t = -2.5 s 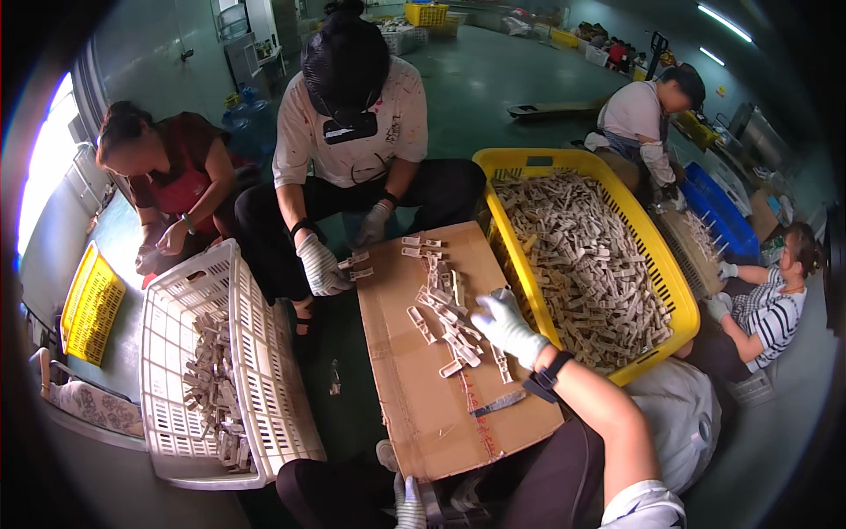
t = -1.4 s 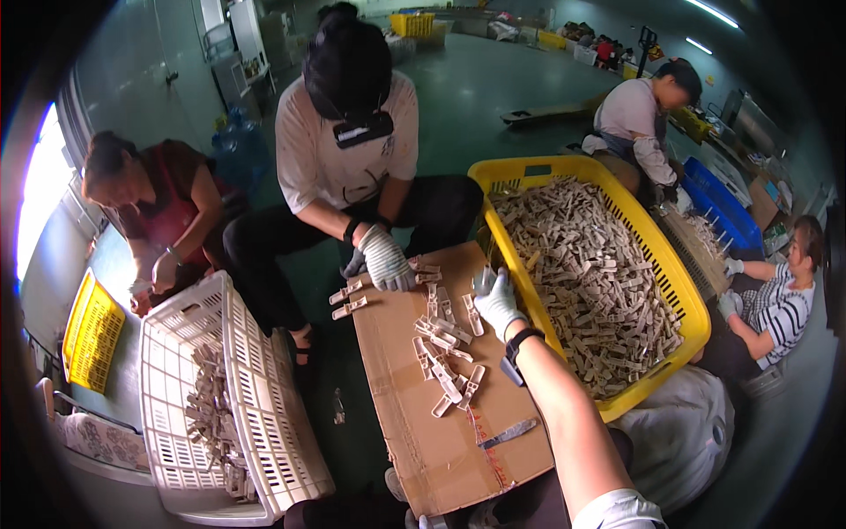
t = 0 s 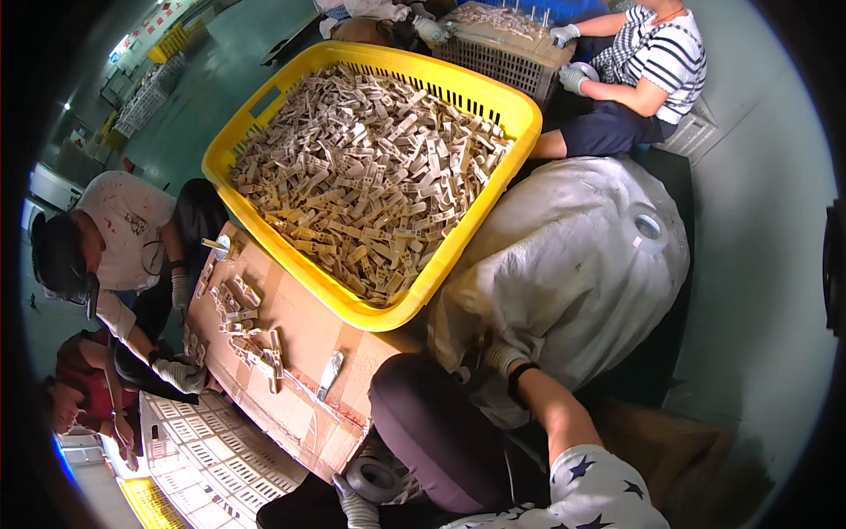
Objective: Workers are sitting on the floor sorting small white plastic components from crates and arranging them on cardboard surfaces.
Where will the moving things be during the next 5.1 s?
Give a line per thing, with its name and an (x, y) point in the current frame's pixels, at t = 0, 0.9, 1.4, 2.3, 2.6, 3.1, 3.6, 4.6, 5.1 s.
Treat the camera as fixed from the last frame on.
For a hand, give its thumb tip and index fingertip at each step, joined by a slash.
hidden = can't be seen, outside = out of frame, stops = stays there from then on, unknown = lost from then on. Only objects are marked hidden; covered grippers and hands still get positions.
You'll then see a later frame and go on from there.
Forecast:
metal disc with spindle: hidden hidden hidden hidden hidden (632, 261) (392, 465) (364, 442) (324, 382)
metal disc with spindle: hidden hidden hidden hidden hidden (581, 291) (329, 510) (338, 520) (336, 499)
left hand: (330, 476)/(343, 464) (333, 477)/(366, 466) (325, 486)/(353, 474) (348, 471)/(355, 466) (341, 472)/(339, 467) (337, 474)/(314, 474) outside/(303, 477) outside/(310, 511) (294, 526)/(311, 483)
right hand: (488, 342)/(489, 337) (461, 360)/(467, 334) (441, 381)/(441, 376) (459, 354)/(459, 355) (481, 359)/(475, 351) (613, 287)/(605, 285) outside/(316, 528) (337, 493)/(296, 513) (267, 432)/(263, 421)

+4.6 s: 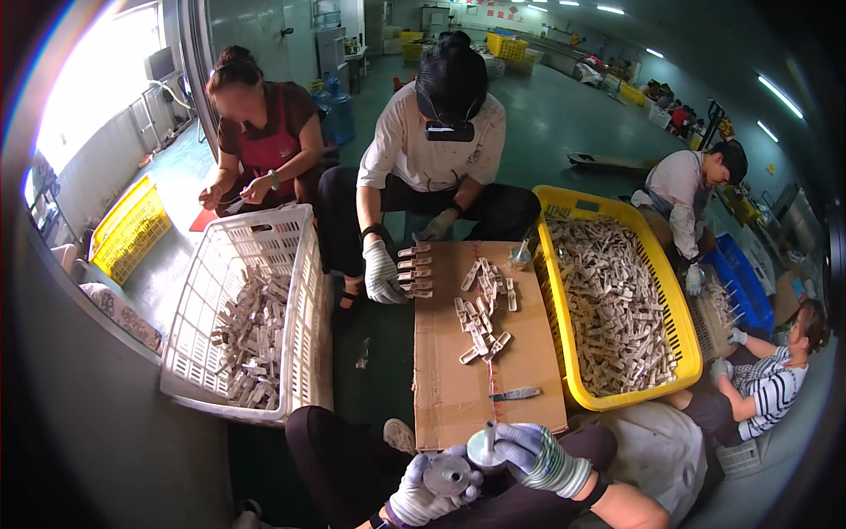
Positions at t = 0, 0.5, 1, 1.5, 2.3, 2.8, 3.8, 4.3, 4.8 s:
metal disc with spindle: (486, 447) (493, 391) (531, 283) (525, 280) stops
metal disc with spindle: (447, 475) (448, 460) (432, 457) (446, 441) (530, 295) stops
left hand: (412, 456)/(461, 452) (431, 450)/(452, 435) (411, 444)/(423, 434) (419, 428)/(437, 422) (439, 469)/(403, 452) (437, 471)/(407, 449) (408, 468)/(432, 454) (432, 465)/(445, 454) (432, 472)/(442, 455)
right hand: (511, 456)/(497, 444) (509, 384)/(508, 376) (533, 271)/(538, 268) (480, 439)/(467, 414) (537, 286)/(540, 285) (495, 390)/(496, 376) (422, 474)/(421, 477) (433, 467)/(426, 476) (423, 485)/(416, 480)

